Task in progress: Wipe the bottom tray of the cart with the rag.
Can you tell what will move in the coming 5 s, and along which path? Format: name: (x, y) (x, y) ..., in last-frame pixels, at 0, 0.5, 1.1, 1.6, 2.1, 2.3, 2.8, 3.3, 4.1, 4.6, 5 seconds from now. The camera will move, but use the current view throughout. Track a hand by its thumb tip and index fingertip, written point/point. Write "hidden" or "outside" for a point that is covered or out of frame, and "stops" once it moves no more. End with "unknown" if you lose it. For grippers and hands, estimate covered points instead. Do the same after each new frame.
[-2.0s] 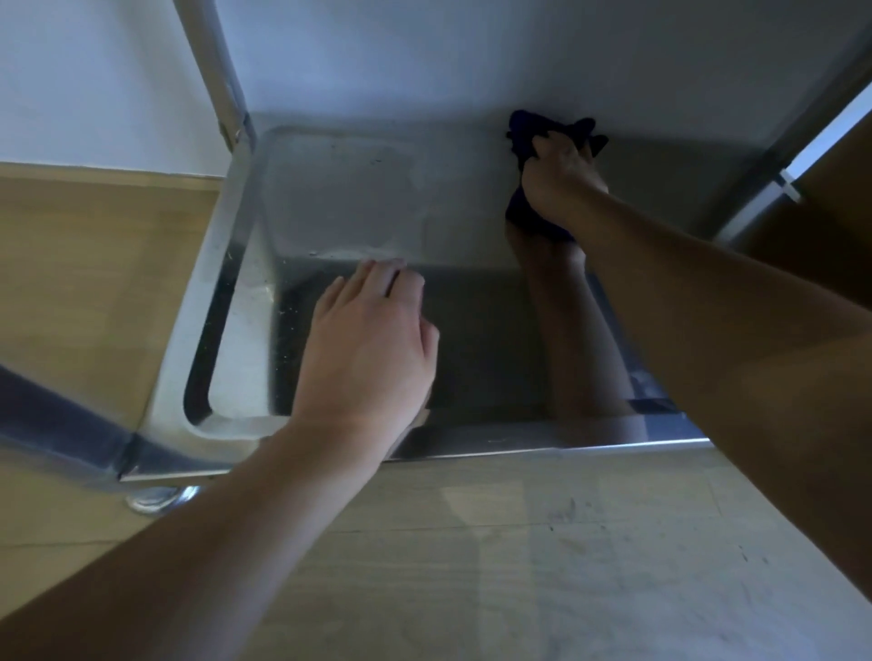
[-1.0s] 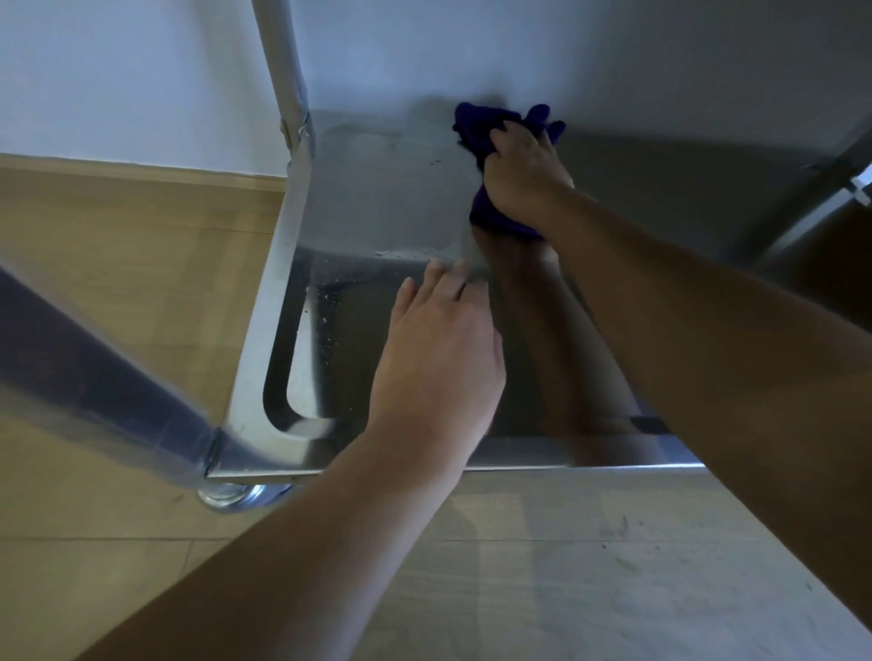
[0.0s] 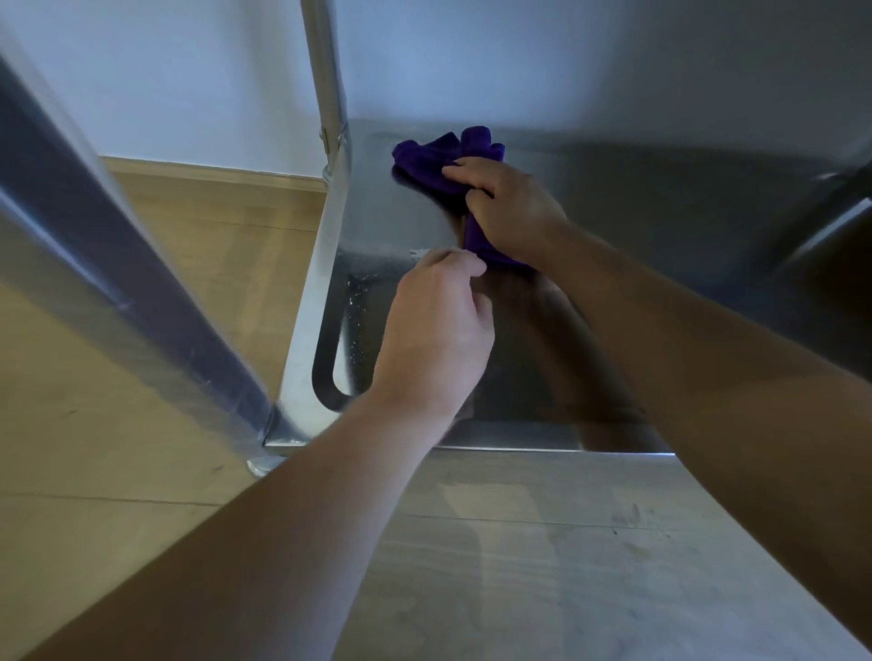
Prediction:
purple rag: (456, 184) (452, 165) (398, 174) (442, 235) (488, 297) (504, 330) (414, 350) (470, 301) (592, 289) (474, 313) (679, 309)
left hand: (476, 281)/(485, 250) (432, 319)/(438, 290) (436, 301)/(438, 280) (424, 291)/(427, 270) (449, 303)/(464, 243) (470, 329)/(468, 288) (355, 307)/(370, 284) (393, 301)/(393, 274) (466, 354)/(454, 311) (462, 395)/(449, 365) (615, 393)/(591, 352)
right hand: (476, 190)/(443, 165) (466, 168)/(447, 157) (411, 187)/(378, 165) (463, 254)/(429, 221) (507, 321)/(472, 262) (544, 342)/(495, 295) (438, 356)/(387, 323) (489, 318)/(479, 261) (612, 288)/(590, 250) (484, 322)/(459, 285) (715, 312)/(689, 268)

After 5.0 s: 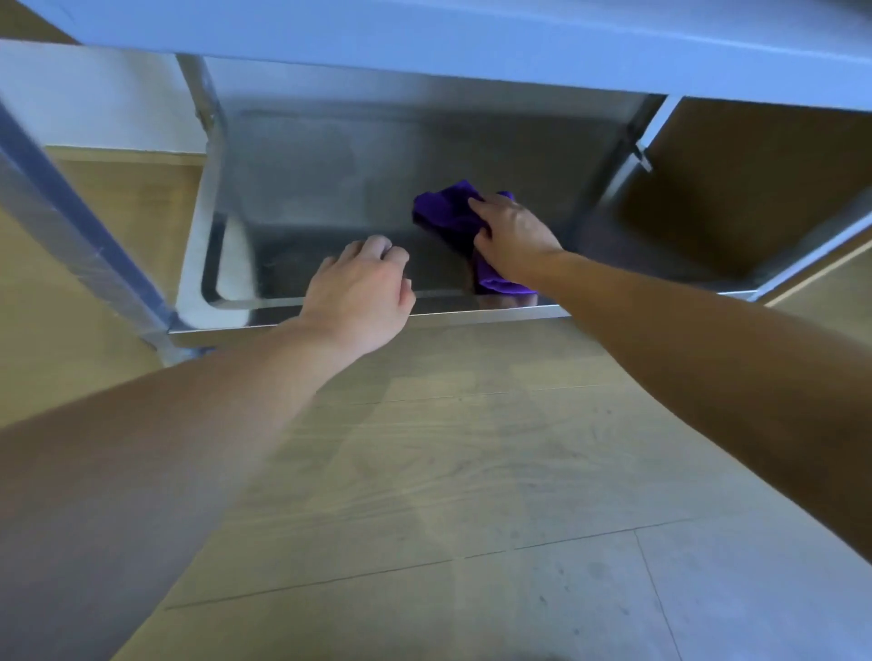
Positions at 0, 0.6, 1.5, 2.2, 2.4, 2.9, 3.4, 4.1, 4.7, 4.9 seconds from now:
purple rag: (470, 229) (691, 255) (522, 175) (604, 207) (628, 204) (534, 163) (455, 172) (341, 272) (349, 273) (304, 270)
left hand: (404, 276)/(398, 257) (494, 257)/(489, 241) (431, 238)/(428, 225) (485, 232)/(483, 218) (486, 240)/(484, 228) (489, 242)/(485, 229) (458, 231)/(454, 222) (281, 216)/(277, 205) (328, 275)/(334, 241) (277, 267)/(277, 246)
right hand: (487, 227)/(474, 200) (712, 249)/(713, 228) (519, 170)/(517, 158) (622, 196)/(616, 183) (653, 187)/(647, 182) (542, 153)/(534, 141) (463, 161)/(452, 144) (368, 278)/(321, 264) (370, 269)/(351, 248) (332, 254)/(304, 245)

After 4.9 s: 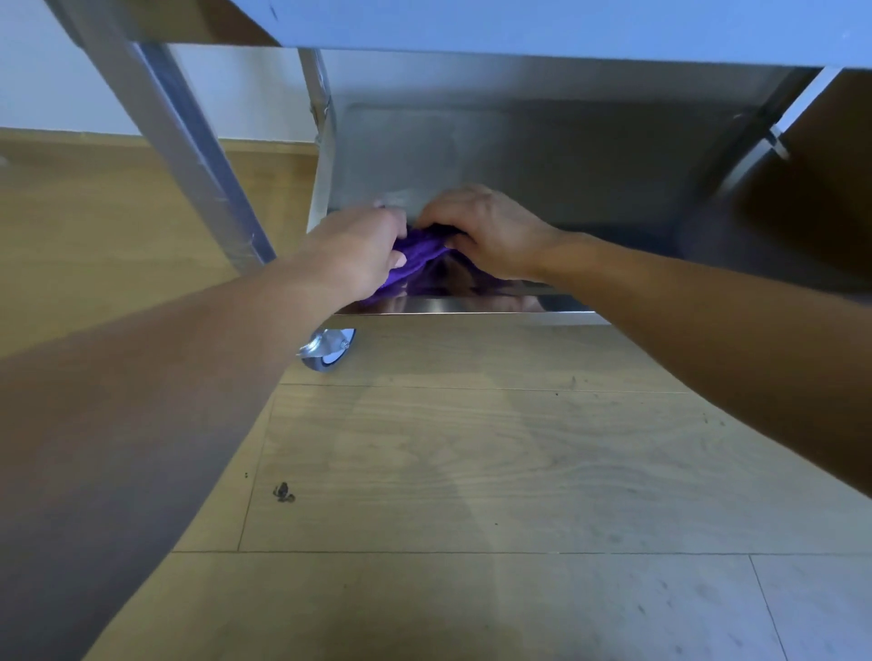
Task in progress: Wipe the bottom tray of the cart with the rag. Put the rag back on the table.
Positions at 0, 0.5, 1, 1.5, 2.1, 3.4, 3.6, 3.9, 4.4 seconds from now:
purple rag: (422, 253) (410, 247) (386, 225) (435, 231) (433, 232) hidden hidden hidden hidden
left hand: (400, 250)/(400, 229) (363, 243)/(373, 223) (356, 250)/(358, 221) (394, 240)/(391, 219) (386, 241)/(392, 219) unknown
right hand: (451, 238)/(424, 229) (412, 262)/(417, 227) (384, 231)/(373, 205) (458, 239)/(436, 209) (412, 245)/(435, 219) unknown

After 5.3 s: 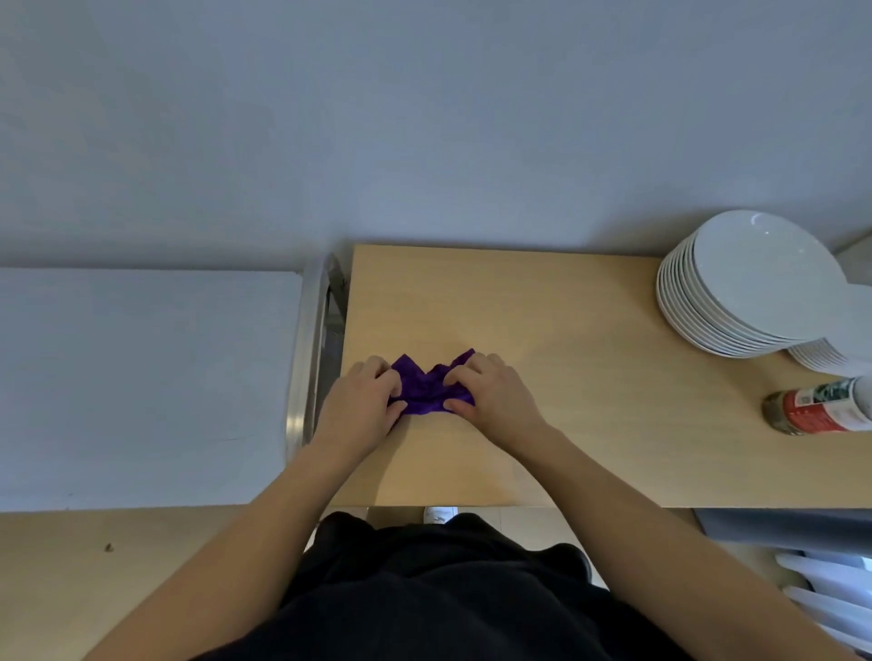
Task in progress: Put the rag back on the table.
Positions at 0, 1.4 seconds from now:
purple rag: (429, 386) (426, 416)
left hand: (404, 404)/(398, 395) (414, 454)/(413, 421)
right hand: (447, 403)/(448, 380) (443, 429)/(446, 419)

